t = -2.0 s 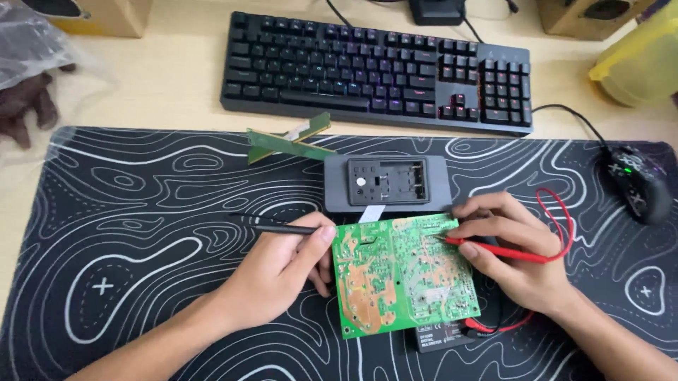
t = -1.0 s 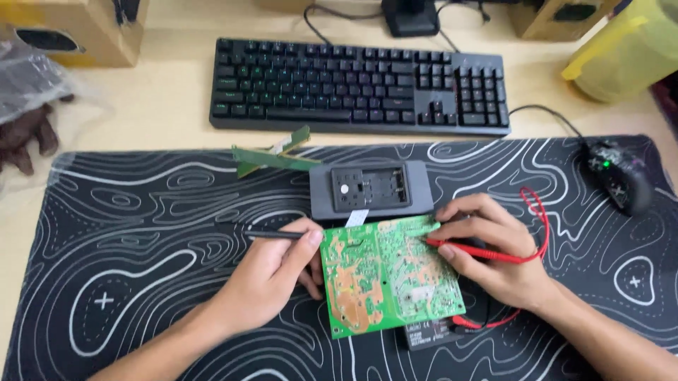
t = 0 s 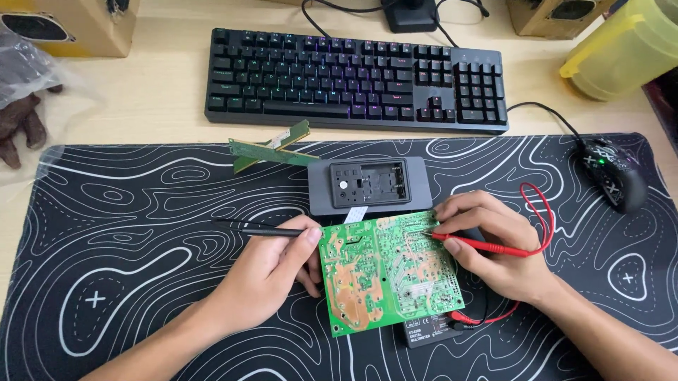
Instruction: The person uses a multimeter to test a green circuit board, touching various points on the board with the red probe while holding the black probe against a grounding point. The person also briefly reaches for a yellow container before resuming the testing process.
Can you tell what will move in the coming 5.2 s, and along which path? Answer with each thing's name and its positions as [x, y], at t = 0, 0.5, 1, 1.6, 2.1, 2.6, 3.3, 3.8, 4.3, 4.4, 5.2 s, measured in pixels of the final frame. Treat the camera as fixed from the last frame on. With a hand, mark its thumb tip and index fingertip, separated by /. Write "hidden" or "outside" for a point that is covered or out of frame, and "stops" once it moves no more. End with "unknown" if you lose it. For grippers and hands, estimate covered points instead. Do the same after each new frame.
red multimeter probe: [480, 246] [488, 235] [478, 232] [467, 247] [459, 250] [460, 251] [456, 241] [455, 241] [464, 246] [470, 244] [479, 247]
right hand: [446, 241]/[439, 234] [458, 232]/[453, 220] [467, 234]/[449, 228] [454, 249]/[434, 238] [444, 254]/[428, 241] [452, 256]/[431, 240] [449, 244]/[426, 228] [445, 245]/[426, 231] [458, 247]/[433, 235] [464, 244]/[438, 235] [475, 244]/[455, 241]

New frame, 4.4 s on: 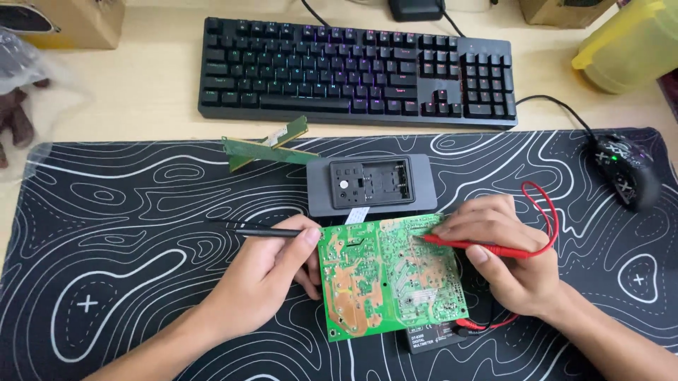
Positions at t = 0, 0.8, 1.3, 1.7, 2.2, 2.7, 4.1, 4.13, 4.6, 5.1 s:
red multimeter probe: [476, 248] [485, 250] [485, 254] [491, 255] [489, 255] [483, 255] [474, 245] stops
black multimeter probe: [266, 232] [265, 224] [266, 225] [268, 231] [276, 211] [270, 225] stops
left hand: [314, 233]/[325, 260] [314, 228]/[328, 257] [313, 229]/[327, 257] [315, 232]/[325, 257] [322, 245]/[329, 255] [323, 247]/[313, 289] [324, 269]/[297, 296] [324, 269]/[297, 297] [324, 271]/[299, 297] [316, 274]/[293, 297]
right hand: [470, 248]/[442, 237] [482, 247]/[460, 244] [479, 249]/[458, 249] [484, 250]/[462, 250] [483, 250]/[460, 249] [477, 252]/[453, 248] [468, 246]/[453, 235] stops

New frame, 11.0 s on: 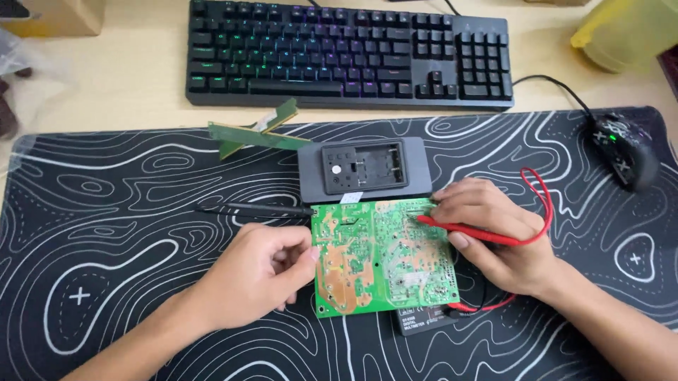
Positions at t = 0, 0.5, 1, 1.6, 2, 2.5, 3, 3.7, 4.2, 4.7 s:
red multimeter probe: [468, 231] [442, 312] [416, 308] [399, 290] [400, 294] [398, 291] [396, 288] [437, 277] [458, 269] [466, 262]
left hand: [319, 256]/[292, 281] [471, 309]/[444, 306] [431, 294]/[404, 309] [420, 280]/[397, 290] [427, 281]/[398, 284] [427, 288]/[400, 282] [426, 281]/[395, 283] [427, 284]/[417, 271] [365, 295]/[349, 287] [363, 317]/[347, 285]
right hand: [453, 236]/[439, 220] [425, 326]/[454, 313] outside outside outside outside outside [477, 311]/[454, 236] [436, 279]/[434, 264] [427, 264]/[429, 252]

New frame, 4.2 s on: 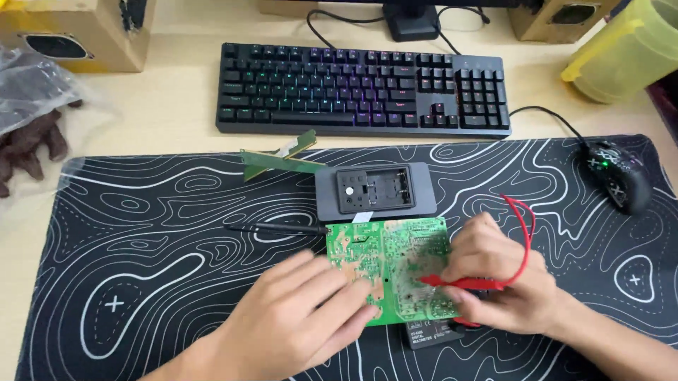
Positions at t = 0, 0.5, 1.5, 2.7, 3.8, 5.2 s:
red multimeter probe: [464, 283] [472, 277] [476, 260] [481, 269] [470, 261] [472, 263]
left hand: [379, 305]/[364, 298] [376, 327]/[361, 297] [373, 320]/[366, 301] [375, 322]/[364, 298] [368, 309]/[362, 300] [370, 298]/[369, 351]
right hand: [444, 292]/[441, 278] [435, 279]/[437, 268] [446, 256]/[441, 247] [447, 259]/[444, 256] [438, 257]/[434, 246] [438, 258]/[437, 247]

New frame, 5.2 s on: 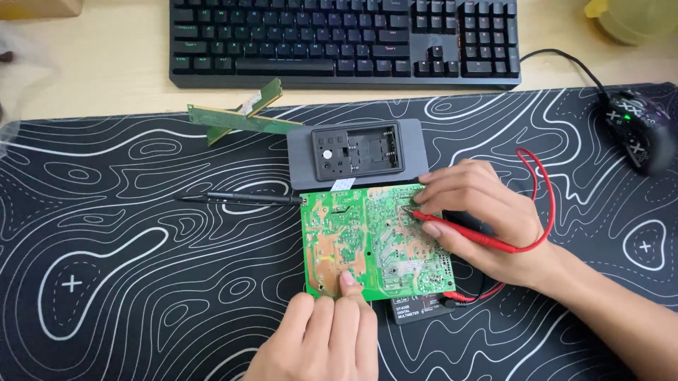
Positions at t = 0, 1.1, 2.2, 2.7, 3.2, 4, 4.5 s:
red multimeter probe: [464, 232] [463, 235] [468, 234] [469, 233] [471, 233] [472, 234] [479, 239]
left hand: [347, 273]/[346, 329] [377, 299]/[372, 272] [368, 296]/[368, 284] [366, 306]/[367, 279] [363, 294]/[368, 278] [361, 305]/[365, 280] [365, 297]/[368, 273]
right hand: [426, 227]/[425, 215] [425, 228]/[424, 216] [430, 226]/[428, 218] [431, 226]/[428, 218] [433, 226]/[431, 216] [434, 225]/[432, 217] [442, 229]/[438, 223]

